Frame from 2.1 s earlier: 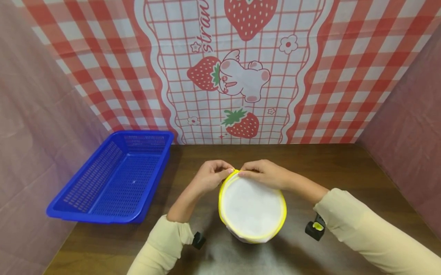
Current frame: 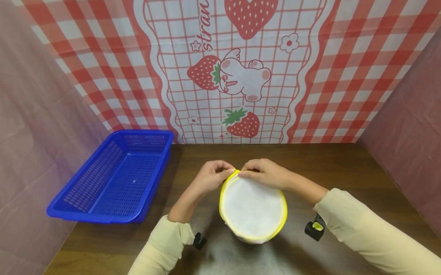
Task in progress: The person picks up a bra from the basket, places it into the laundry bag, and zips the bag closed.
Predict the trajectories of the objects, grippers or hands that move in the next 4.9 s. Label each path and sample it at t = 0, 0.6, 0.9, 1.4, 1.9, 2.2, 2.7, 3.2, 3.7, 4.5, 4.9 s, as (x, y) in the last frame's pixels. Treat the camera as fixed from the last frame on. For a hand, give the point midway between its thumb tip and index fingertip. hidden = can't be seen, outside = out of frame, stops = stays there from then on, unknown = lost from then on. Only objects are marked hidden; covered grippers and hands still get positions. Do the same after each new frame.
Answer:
right hand: (244, 176) (245, 176) (244, 176) (244, 174) (246, 170) (248, 168) (247, 170) (249, 173) (247, 170) stops

